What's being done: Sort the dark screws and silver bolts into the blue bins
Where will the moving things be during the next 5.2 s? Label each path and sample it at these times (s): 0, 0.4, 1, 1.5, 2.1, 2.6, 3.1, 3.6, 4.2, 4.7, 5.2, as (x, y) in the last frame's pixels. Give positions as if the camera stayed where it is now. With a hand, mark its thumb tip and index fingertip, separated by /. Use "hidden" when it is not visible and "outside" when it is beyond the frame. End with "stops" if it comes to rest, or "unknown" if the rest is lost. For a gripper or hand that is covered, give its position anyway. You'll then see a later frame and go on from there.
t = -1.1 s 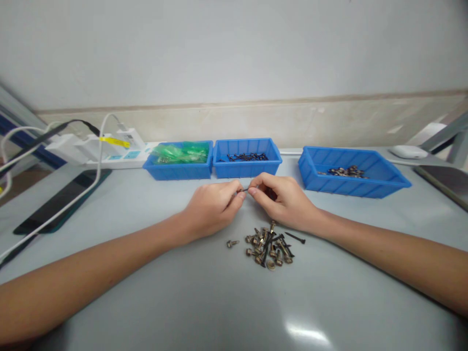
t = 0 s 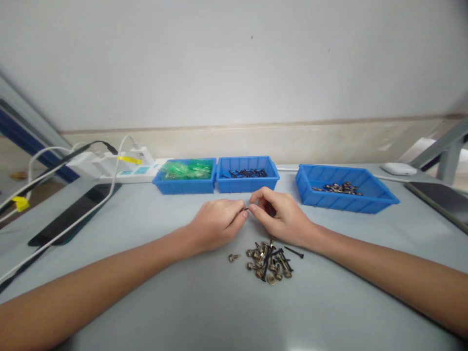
silver hex-head bolt: hidden hidden hidden hidden hidden (241, 219) (245, 211) (245, 211) (245, 208) (249, 208) hidden
left hand: (246, 212)/(240, 218) (245, 210)/(240, 216) (246, 236)/(273, 240) (247, 236)/(270, 237) (246, 220)/(251, 216) (234, 220)/(244, 221) (236, 212)/(240, 206) (241, 215)/(243, 212) (242, 212)/(242, 210) (244, 216)/(247, 213) (244, 218)/(249, 215)
right hand: (251, 208)/(252, 207) (255, 206)/(253, 209) (271, 173)/(270, 170) (254, 201)/(249, 203) (253, 206)/(250, 208) (252, 206)/(250, 208) (252, 213)/(246, 209) (251, 214)/(253, 218) (252, 211)/(253, 216) (257, 211)/(257, 211) (360, 164)/(361, 174)

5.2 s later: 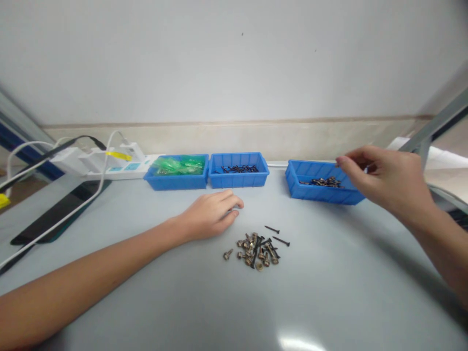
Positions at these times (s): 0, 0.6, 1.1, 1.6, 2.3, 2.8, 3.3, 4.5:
long dark screw: (272, 229) (268, 228) (263, 208) (242, 198) (247, 203) (253, 208) hidden hidden
right hand: (340, 160)/(341, 169) (272, 229)/(277, 233) (270, 207)/(270, 209) (248, 202)/(240, 198) (245, 205)/(237, 206) (258, 205)/(246, 207) unknown

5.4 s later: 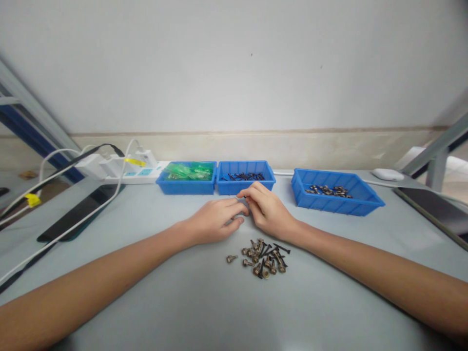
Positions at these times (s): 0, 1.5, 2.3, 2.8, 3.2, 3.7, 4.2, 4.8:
left hand: (242, 220)/(245, 219) (237, 203)/(235, 206) (236, 203)/(234, 207) (235, 205)/(237, 204) (236, 203)/(237, 205) (235, 204)/(235, 201) (235, 204)/(234, 202) (236, 205)/(237, 206)

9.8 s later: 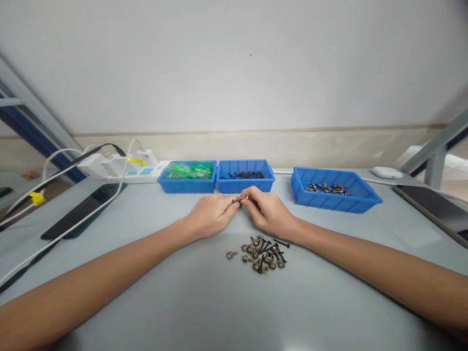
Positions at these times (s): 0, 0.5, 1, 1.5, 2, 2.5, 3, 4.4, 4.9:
long dark screw: (241, 200) (241, 200) (241, 200) (241, 200) (243, 197) (253, 179) hidden hidden hidden
silver hex-head bolt: (231, 254) (231, 254) (231, 254) (231, 254) (231, 254) (231, 254) (231, 254) (231, 254) (245, 223)
left hand: (239, 203)/(239, 209) (239, 205)/(238, 208) (239, 205)/(238, 207) (241, 204)/(242, 205) (239, 204)/(239, 207) (238, 208)/(241, 203) (238, 209)/(238, 208) (240, 208)/(240, 207) (242, 223)/(239, 219)
right hand: (244, 201)/(240, 201) (245, 199)/(242, 202) (243, 200)/(242, 204) (245, 203)/(240, 200) (246, 200)/(241, 198) (255, 181)/(253, 180) (249, 188)/(248, 185) (247, 208)/(247, 214) (250, 199)/(246, 209)

